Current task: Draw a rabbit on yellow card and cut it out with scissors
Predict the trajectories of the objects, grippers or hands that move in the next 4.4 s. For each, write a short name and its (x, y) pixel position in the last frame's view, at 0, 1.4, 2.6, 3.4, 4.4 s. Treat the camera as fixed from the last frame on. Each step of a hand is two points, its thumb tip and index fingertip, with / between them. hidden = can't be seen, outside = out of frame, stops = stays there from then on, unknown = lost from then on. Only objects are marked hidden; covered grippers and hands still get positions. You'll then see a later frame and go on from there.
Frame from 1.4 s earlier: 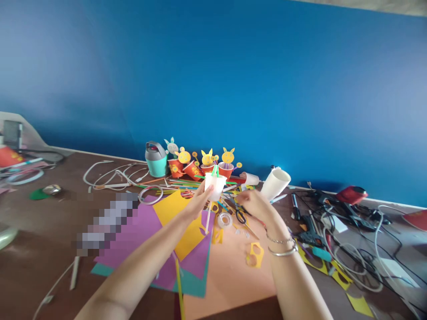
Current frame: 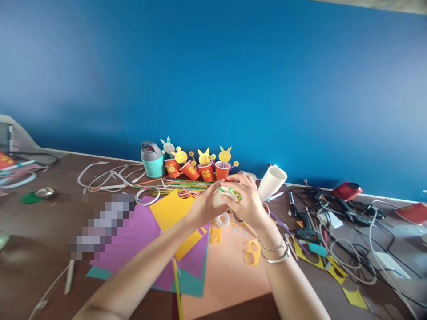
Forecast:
white paper cup with green straws: (225, 193) (219, 187) (210, 183) stops
left hand: (228, 204)/(225, 182) (216, 193)/(216, 192) (216, 191)/(216, 187) (212, 195)/(215, 195) (208, 177)/(207, 169)
right hand: (225, 192)/(220, 186) (231, 185)/(228, 185) (220, 189)/(217, 190) (227, 188)/(226, 192) (209, 203)/(211, 199)

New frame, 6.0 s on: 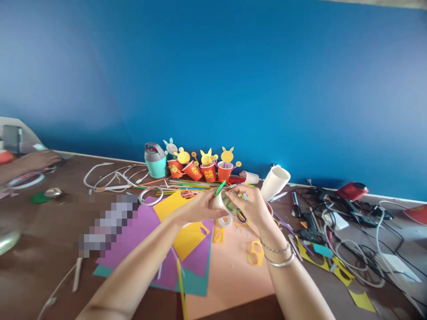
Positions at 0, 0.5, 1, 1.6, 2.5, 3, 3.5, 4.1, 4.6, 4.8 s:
white paper cup with green straws: (221, 201) (223, 213) (223, 207) (224, 202) (220, 192) (221, 198) (221, 220) (220, 203) (219, 218) (219, 220)
left hand: (228, 213)/(233, 190) (229, 225)/(231, 211) (230, 220)/(233, 204) (228, 202)/(229, 179) (205, 178)/(212, 171) (208, 176)/(215, 179) (220, 191)/(210, 206) (205, 172)/(217, 183) (217, 194)/(206, 207) (221, 198)/(209, 211)
right hand: (226, 191)/(226, 195) (222, 194)/(220, 193) (227, 189)/(226, 192) (233, 185)/(232, 188) (231, 181)/(227, 183) (236, 177)/(229, 183) (229, 192)/(237, 206) (235, 182)/(232, 191) (230, 197)/(238, 209) (228, 199)/(238, 212)

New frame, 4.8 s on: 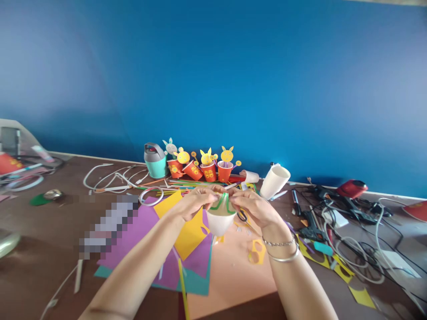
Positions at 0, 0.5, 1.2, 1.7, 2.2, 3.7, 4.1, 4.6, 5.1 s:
white paper cup with green straws: (220, 220) (223, 204) (211, 186) (207, 181) (208, 180) (201, 190) (207, 193) (208, 193) (213, 197)
black-handled scissors: (242, 215) (242, 215) (242, 215) (242, 215) (242, 215) (226, 226) (222, 225) stops
left hand: (221, 197)/(210, 210) (224, 206)/(227, 178) (211, 176)/(217, 176) (205, 172)/(207, 168) (211, 174)/(211, 171) (197, 187)/(200, 183) (203, 192)/(207, 182) (203, 191)/(208, 183) (209, 197)/(214, 184)
right hand: (229, 198)/(239, 211) (235, 181)/(228, 188) (219, 200)/(221, 207) (213, 205)/(219, 217) (236, 193)/(237, 201) (232, 226)/(223, 220) (228, 227)/(217, 223) (230, 227)/(222, 229) (224, 227)/(219, 228)

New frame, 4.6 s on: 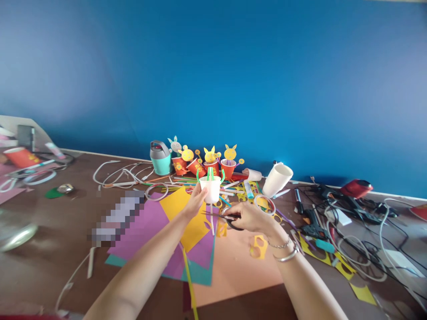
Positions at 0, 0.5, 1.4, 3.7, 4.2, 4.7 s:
white paper cup with green straws: (211, 189) (216, 193) (207, 184) hidden hidden (197, 181)
black-handled scissors: (227, 219) (224, 220) (245, 207) stops
yellow card sheet: (185, 219) (185, 219) (185, 219) (205, 219) (209, 220) (210, 224)
right hand: (233, 222)/(224, 224) (226, 222)/(222, 223) (247, 207)/(248, 200) (193, 261)/(189, 248) (207, 238)/(215, 230) (215, 230)/(216, 235)

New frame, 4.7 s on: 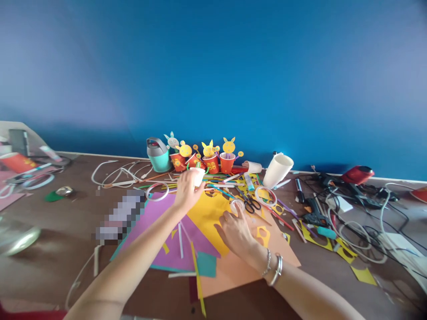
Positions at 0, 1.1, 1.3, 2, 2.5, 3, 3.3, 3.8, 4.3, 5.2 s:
yellow card sheet: (212, 218) (221, 224) (222, 224) (223, 234) (223, 235) (223, 240) (223, 243) stops
small clear tape roll: (237, 206) (227, 209) (232, 198) (223, 213) (227, 209) (225, 207) (226, 217) stops
left hand: (202, 182)/(200, 173) (223, 238)/(226, 229) (223, 239)/(227, 232) (224, 246)/(220, 248) (211, 221)/(215, 217) (215, 226)/(218, 227) (215, 226)/(216, 230) (215, 227)/(224, 222) (219, 224)/(230, 218) (216, 224)/(226, 219)
right hand: (217, 223)/(218, 228) (229, 210)/(228, 211) (232, 200)/(234, 202) (229, 220)/(221, 213) (230, 213)/(226, 201) (229, 213)/(225, 202) (232, 222)/(223, 210) (230, 224)/(220, 209) (226, 222)/(221, 212) (216, 186)/(215, 188)

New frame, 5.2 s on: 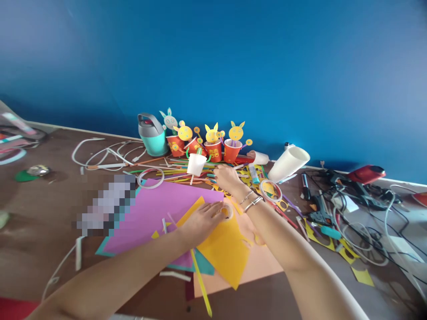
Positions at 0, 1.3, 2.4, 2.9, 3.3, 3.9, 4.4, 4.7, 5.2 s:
yellow card sheet: (218, 240) (218, 240) (215, 236) (211, 233) stops
white pen: (215, 176) (237, 167) (249, 183) (237, 190) (238, 191) stops
left hand: (215, 218)/(227, 213) (220, 220)/(227, 219) (221, 222)/(230, 212) (228, 228)/(232, 214) (228, 227)/(232, 213) (230, 224)/(232, 213) stops
right hand: (217, 176)/(215, 178) (241, 180)/(230, 166) (237, 181)/(238, 189) (223, 193)/(226, 196) (224, 192)/(227, 196) stops

